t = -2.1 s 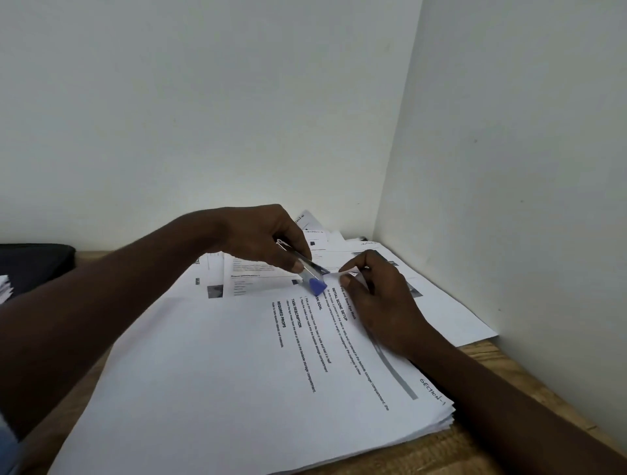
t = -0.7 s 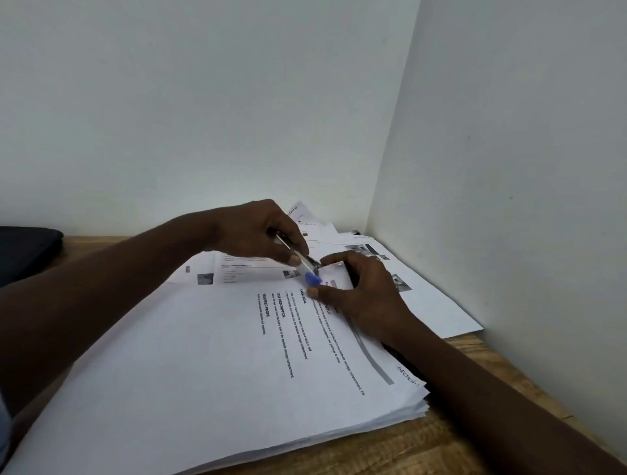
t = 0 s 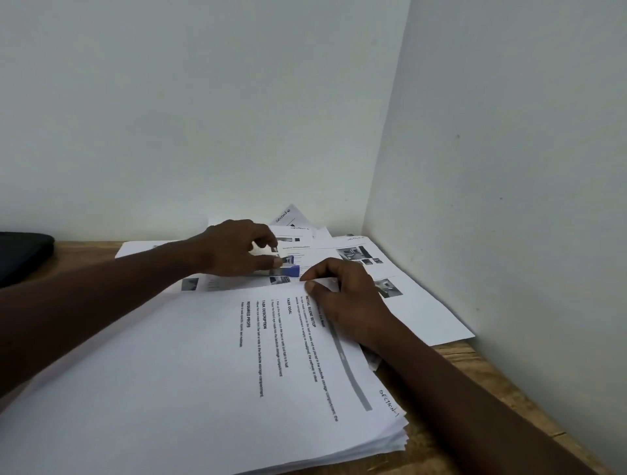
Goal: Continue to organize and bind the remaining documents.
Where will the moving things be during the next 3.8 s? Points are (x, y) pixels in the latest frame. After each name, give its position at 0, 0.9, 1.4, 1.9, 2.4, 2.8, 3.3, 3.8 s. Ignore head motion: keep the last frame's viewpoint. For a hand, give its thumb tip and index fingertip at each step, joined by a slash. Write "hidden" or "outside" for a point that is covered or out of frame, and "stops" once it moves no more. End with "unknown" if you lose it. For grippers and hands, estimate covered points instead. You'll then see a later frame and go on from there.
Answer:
small blue and silver stapler: (278, 267) (265, 274) (265, 274) (265, 274) (267, 263) (104, 254) (64, 277) (64, 277)
thick stapled document: (220, 377) outside outside outside stops
sheet with QR code and photos: (407, 299) (407, 299) (407, 299) (407, 299) (392, 301) (362, 304) (318, 331) (313, 332)
sheet with QR code and photos: (245, 281) (245, 281) (245, 281) (245, 281) (245, 281) (245, 281) (192, 313) (186, 328)
left hand: (281, 263)/(277, 254) outside unknown
right hand: (311, 283)/(305, 283) (75, 257)/(96, 222) (15, 375)/(24, 360) (259, 280)/(283, 259) (277, 287)/(297, 271) (252, 293)/(268, 283) (281, 254)/(298, 253) (328, 283)/(339, 272)

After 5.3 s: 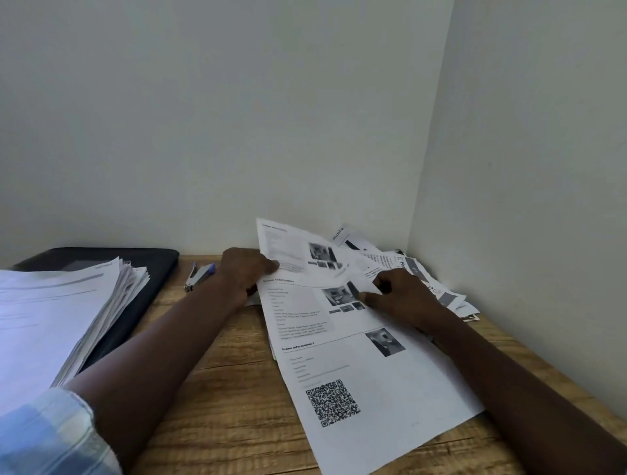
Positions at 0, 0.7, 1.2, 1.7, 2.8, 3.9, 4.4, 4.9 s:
sheet with QR code and photos: (364, 362) (362, 332) (315, 332) (272, 333) (267, 314) (269, 306) stops
sheet with QR code and photos: (299, 260) (305, 226) (224, 331) (281, 238) (246, 235) (263, 200) (260, 202) (263, 206)
sheet with QR code and photos: (351, 238) (351, 238) (351, 238) (351, 238) (332, 246) (359, 169) (369, 149) (386, 143)
text sheet with gray header and bold title: (416, 274) (416, 274) (416, 274) (385, 300) (379, 304) (474, 314) stops
left hand: (279, 271)/(273, 267) (270, 263)/(282, 263) (267, 282)/(260, 277) (239, 276)/(237, 278) (232, 258)/(233, 232) (227, 274)/(240, 259) (226, 274)/(238, 269) (224, 277)/(239, 267)
right hand: (359, 293)/(385, 298) (380, 268)/(381, 276) (370, 266)/(376, 273) (368, 290)/(400, 270) (346, 244)/(354, 253) (389, 112)/(391, 119) (410, 47)/(407, 55) (443, 40)/(437, 46)

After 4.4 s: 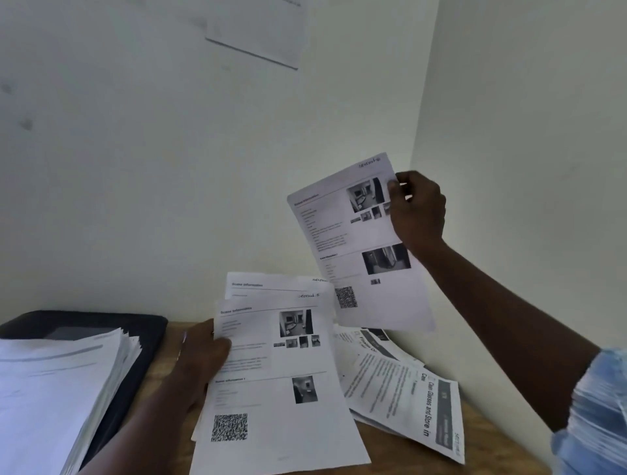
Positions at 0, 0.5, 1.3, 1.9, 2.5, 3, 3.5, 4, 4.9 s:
sheet with QR code and photos: (274, 384) (274, 384) (280, 406) outside outside outside outside outside hidden
sheet with QR code and photos: (274, 287) (274, 290) (289, 296) hidden hidden (251, 456) (248, 473) hidden hidden
sheet with QR code and photos: (361, 245) (374, 242) (342, 394) (369, 469) (364, 466) (358, 438) (384, 459) (391, 463) (407, 469)
sheet with QR code and photos: hidden hidden hidden (249, 340) (238, 300) (319, 327) (320, 377) (317, 384) (301, 425)
left hand: (223, 348)/(235, 343) (221, 351)/(234, 340) (261, 338)/(264, 340) (265, 356)/(254, 347) (224, 295)/(220, 288) (296, 328)/(282, 321) (373, 407)/(364, 380) (372, 448)/(362, 393) (269, 367)/(270, 351)
right hand: (394, 179)/(391, 182) (416, 179)/(412, 180) (337, 328)/(340, 336) (348, 384)/(368, 383) (348, 376)/(364, 375) (359, 358)/(375, 361) (357, 344)/(364, 352) (356, 335)/(358, 341) (353, 333)/(346, 337)

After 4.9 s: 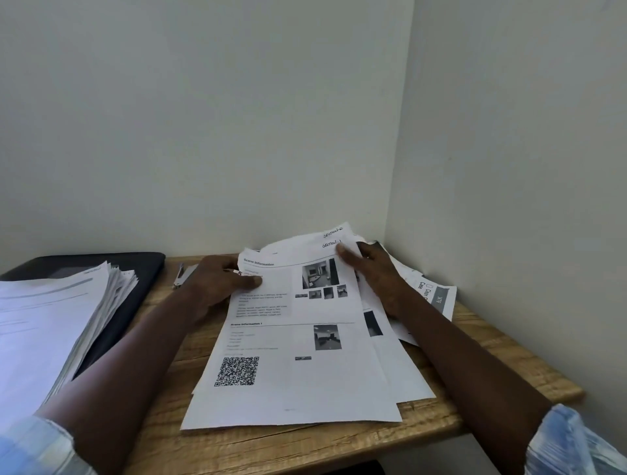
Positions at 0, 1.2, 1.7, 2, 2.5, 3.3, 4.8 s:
sheet with QR code and photos: (294, 333) (341, 344) (339, 349) (341, 349) (325, 341) (322, 343) (326, 349)
text sheet with two dark bands: hidden (258, 269) (267, 246) (259, 263) (204, 201) (156, 182) (166, 269)
sheet with QR code and photos: hidden hidden hidden hidden (297, 228) (297, 228) (320, 222)
left hand: (258, 286)/(259, 272) (264, 277)/(244, 274) (269, 277)/(275, 276) (263, 277)/(252, 273) (161, 212)/(157, 215) (123, 226)/(120, 231) (306, 220)/(302, 228)
right hand: (339, 247)/(335, 252) (370, 284)/(375, 283) (372, 300)/(373, 293) (376, 296)/(375, 296) (366, 284)/(354, 278) (364, 286)/(352, 279) (361, 281)/(360, 279)

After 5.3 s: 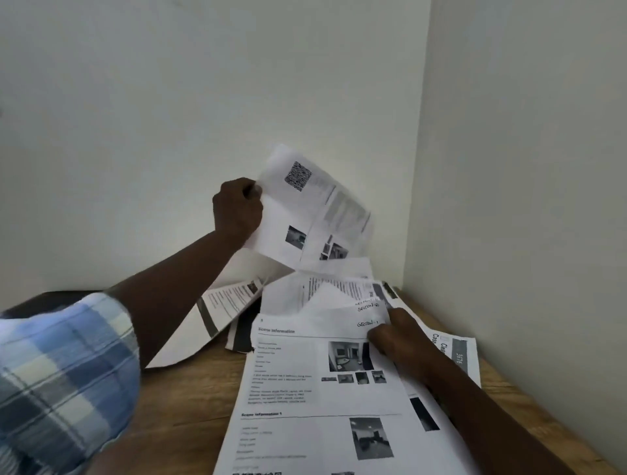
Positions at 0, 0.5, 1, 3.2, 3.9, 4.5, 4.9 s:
sheet with QR code and photos: (328, 411) (326, 410) (323, 413) (334, 382) (327, 398) (329, 409) (325, 402)
sheet with QR code and photos: (309, 214) (304, 256) (291, 266) (255, 294) (222, 398) (223, 419) (222, 418)
left hand: (256, 190)/(261, 196) (236, 275)/(229, 273) (230, 286)/(226, 285) (248, 330)/(264, 338) (249, 364)/(255, 369) (312, 278)/(298, 289) (321, 294)/(304, 291)
right hand: (373, 334)/(370, 332) (372, 338)/(367, 331) (376, 341)/(369, 338) (379, 329)/(381, 315) (373, 337)/(372, 321) (374, 345)/(360, 332) (369, 342)/(356, 328)

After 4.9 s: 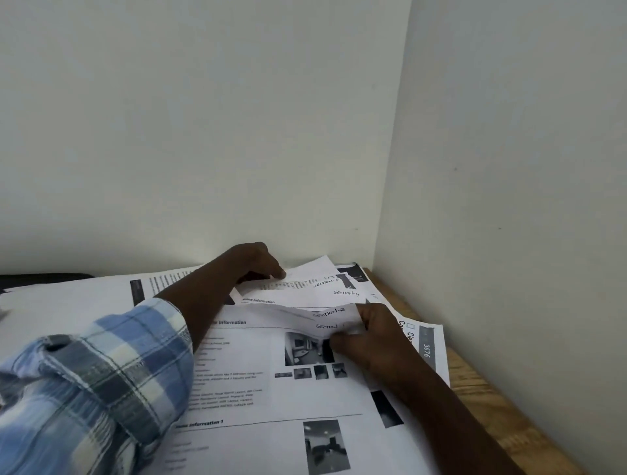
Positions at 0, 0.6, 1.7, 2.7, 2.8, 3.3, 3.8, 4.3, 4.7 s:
sheet with QR code and photos: (279, 411) (278, 408) (283, 411) (281, 410) (283, 408) (278, 376) (274, 370) (262, 378) (267, 379)
sheet with QR code and photos: (147, 443) (143, 444) (138, 455) (137, 456) (133, 456) (152, 422) (138, 434) (122, 451) (135, 427)
sheet with QR code and photos: hidden (310, 212) (224, 200) (226, 186) (227, 195) (280, 223) (260, 234) (277, 243) (302, 246)
left hand: (284, 277)/(265, 274) (279, 222)/(270, 222) (136, 215)/(127, 216) (126, 219)/(118, 218) (129, 226)/(123, 224) (195, 271)/(182, 273) (179, 251)/(188, 239) (209, 293)/(211, 274) (230, 308)/(232, 283)
right hand: (333, 339)/(319, 321) (335, 335)/(322, 316) (342, 339)/(322, 319) (337, 342)/(324, 322) (336, 342)/(328, 323) (350, 310)/(347, 289) (349, 306)/(354, 300) (339, 310)/(342, 299) (347, 312)/(348, 302)

